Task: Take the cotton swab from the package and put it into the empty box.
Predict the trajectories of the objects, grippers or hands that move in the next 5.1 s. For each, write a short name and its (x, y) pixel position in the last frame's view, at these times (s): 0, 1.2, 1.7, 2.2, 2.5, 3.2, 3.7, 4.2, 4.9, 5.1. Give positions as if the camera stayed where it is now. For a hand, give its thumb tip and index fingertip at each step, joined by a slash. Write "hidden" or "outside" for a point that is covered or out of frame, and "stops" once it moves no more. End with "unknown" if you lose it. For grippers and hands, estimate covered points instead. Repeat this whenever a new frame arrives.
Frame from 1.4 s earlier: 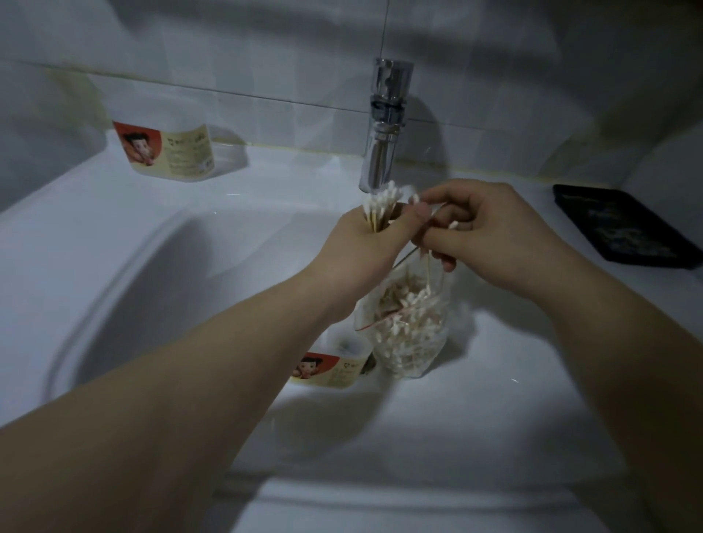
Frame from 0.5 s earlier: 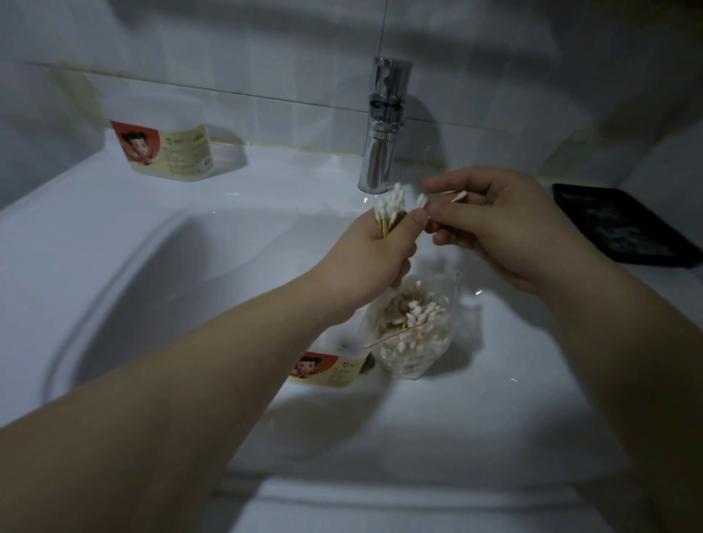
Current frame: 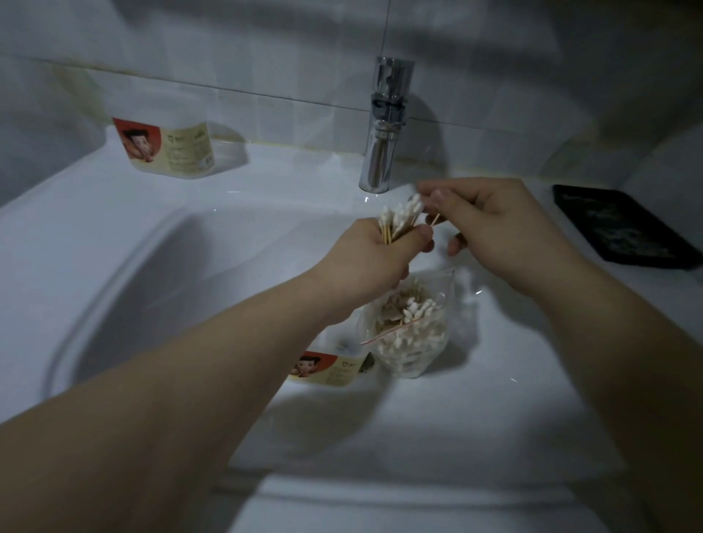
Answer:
bundle of cotton swabs: (397, 222) (383, 223) (384, 223) (388, 229) (353, 208) (391, 221) (397, 226) (413, 246) (379, 220) (368, 214)
left hand: (427, 224)/(428, 244) (422, 209)/(436, 223) (421, 223)/(437, 237) (414, 232)/(428, 244) (385, 207)/(383, 220) (421, 220)/(417, 245) (412, 232)/(418, 237) (434, 255)/(433, 258) (406, 217)/(410, 233) (394, 209)/(406, 225)
right hand: (438, 191)/(419, 180) (388, 291)/(373, 177) (383, 293)/(366, 183) (385, 288)/(361, 201) (408, 238)/(400, 205) (427, 271)/(413, 265) (434, 253)/(422, 248) (438, 238)/(429, 227) (425, 251)/(421, 247) (406, 278)/(406, 274)

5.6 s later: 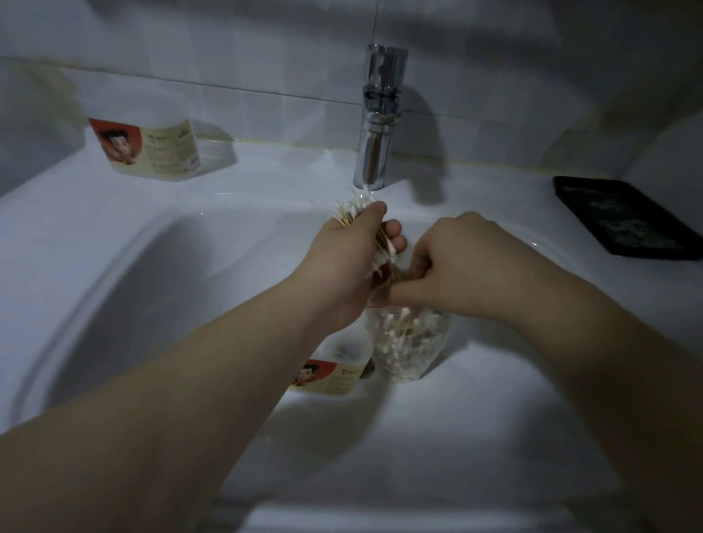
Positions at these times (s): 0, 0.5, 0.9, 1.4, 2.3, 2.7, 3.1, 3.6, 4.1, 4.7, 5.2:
bundle of cotton swabs: (356, 214) (336, 201) (326, 189) (366, 203) (389, 218) (379, 214) (354, 206) (355, 199) (394, 220) (378, 209) (382, 216)
small pinch of cotton swabs: hidden (407, 275) (424, 251) (450, 223) (432, 203) (434, 211) (438, 212) (423, 238) (436, 213) hidden hidden
left hand: (382, 205)/(387, 214) (362, 191)/(373, 195) (347, 173)/(360, 186) (386, 196)/(394, 213) (409, 220)/(419, 231) (403, 211)/(414, 228) (376, 200)/(391, 211) (379, 194)/(388, 208) (412, 232)/(422, 244) (418, 207)/(413, 232) (414, 215)/(420, 237)
right hand: (374, 292)/(423, 290) (398, 278)/(418, 285) (410, 251)/(423, 263) (439, 218)/(444, 226) (428, 214)/(433, 209) (428, 223)/(429, 216) (440, 211)/(439, 204) (427, 241)/(427, 230) (427, 200)/(420, 204) (410, 237)/(404, 166) (400, 262)/(389, 171)

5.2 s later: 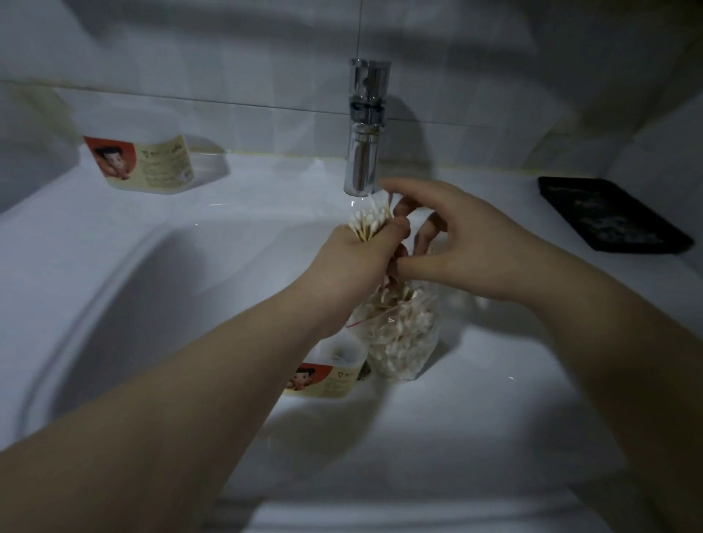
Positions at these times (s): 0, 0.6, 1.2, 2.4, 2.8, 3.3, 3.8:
bundle of cotton swabs: (370, 222) (381, 228) (354, 219) (350, 214) (339, 205) (309, 207) (334, 208)
left hand: (402, 220)/(408, 241) (415, 233)/(414, 253) (382, 200)/(398, 210) (392, 196)/(398, 224) (369, 192)/(381, 210) (335, 194)/(343, 211) (362, 203)/(365, 217)
right hand: (389, 266)/(375, 178) (387, 294)/(366, 190) (382, 308)/(366, 181) (382, 246)/(388, 259) (366, 262)/(372, 278) (388, 267)/(403, 291) (378, 260)/(388, 272)

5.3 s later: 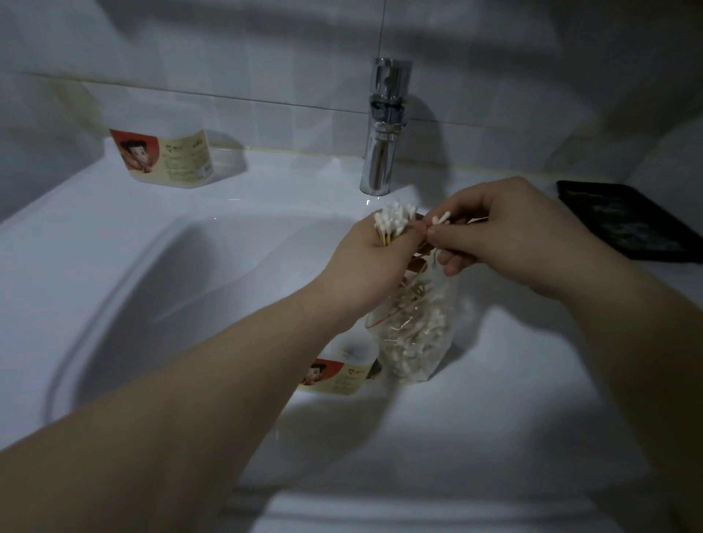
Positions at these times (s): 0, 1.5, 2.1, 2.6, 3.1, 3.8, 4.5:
bundle of cotton swabs: (392, 223) (366, 206) (354, 198) (368, 207) (385, 215) stops
small pinch of cotton swabs: hidden hidden (407, 260) (431, 231) (435, 215) (432, 216) (426, 223)
left hand: (417, 220)/(435, 225) (394, 205)/(394, 220) (383, 192)/(385, 205) (395, 203)/(403, 216) (415, 204)/(432, 211) (402, 239)/(419, 224) (414, 216)/(424, 227)
right hand: (430, 232)/(427, 229) (374, 318)/(413, 298) (390, 267)/(397, 275) (407, 224)/(404, 230) (421, 200)/(416, 208) (421, 214)/(419, 194) (430, 199)/(433, 198)

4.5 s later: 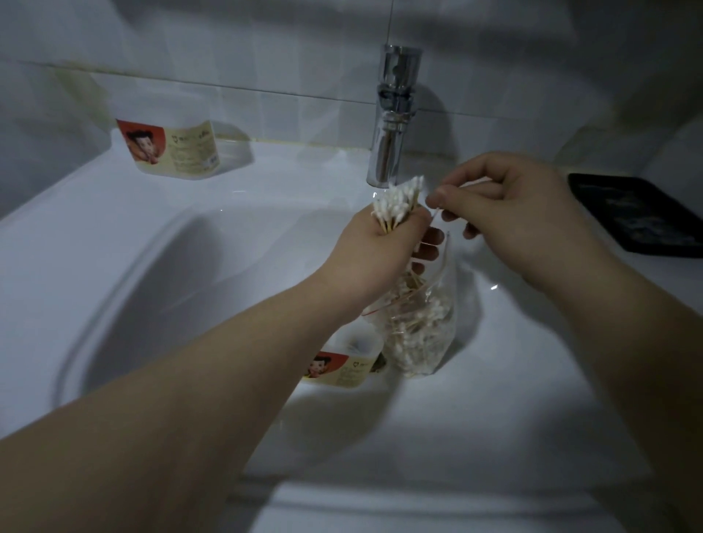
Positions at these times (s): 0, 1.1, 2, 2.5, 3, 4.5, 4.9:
bundle of cotton swabs: (394, 208) (364, 195) (336, 183) (375, 197) (394, 204) (391, 209) (379, 198)
small pinch of cotton swabs: hidden hidden (418, 248) (440, 206) (446, 200) (484, 177) (450, 202)
left hand: (422, 207)/(432, 219) (394, 193)/(392, 205) (363, 178)/(371, 187) (401, 197)/(413, 209) (413, 200)/(431, 224) (419, 209)/(414, 232) (402, 194)/(405, 211)
right hand: (438, 190)/(442, 189) (379, 314)/(391, 301) (403, 253)/(434, 266) (421, 205)/(433, 225) (430, 196)/(427, 207) (482, 155)/(479, 151) (440, 197)/(438, 193)

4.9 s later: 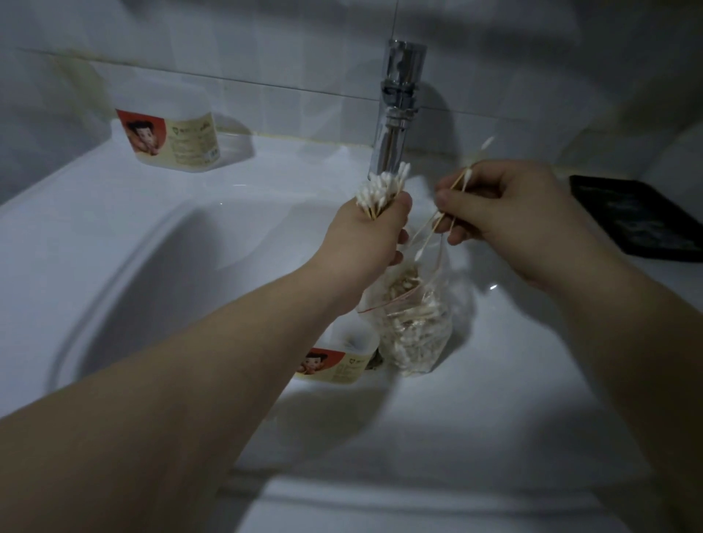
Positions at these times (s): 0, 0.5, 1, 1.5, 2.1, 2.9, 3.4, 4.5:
bundle of cotton swabs: (380, 194) (390, 203) (383, 190) (369, 188) (391, 198) (333, 181) (365, 193) (385, 201)
small pinch of cotton swabs: (451, 200) (446, 203) (457, 220) (462, 201) hidden hidden hidden hidden
left hand: (404, 192)/(406, 209) (411, 204)/(422, 220) (432, 191)/(419, 210) (399, 180)/(408, 198) (425, 195)/(430, 210) (365, 173)/(367, 184) (394, 200)/(399, 210) (412, 206)/(412, 218)
right hand: (441, 195)/(439, 191) (436, 187)/(431, 203) (421, 220)/(413, 234) (450, 208)/(428, 186) (424, 187)/(407, 207) (398, 260)/(403, 275) (388, 251)/(401, 260) (440, 222)/(441, 215)

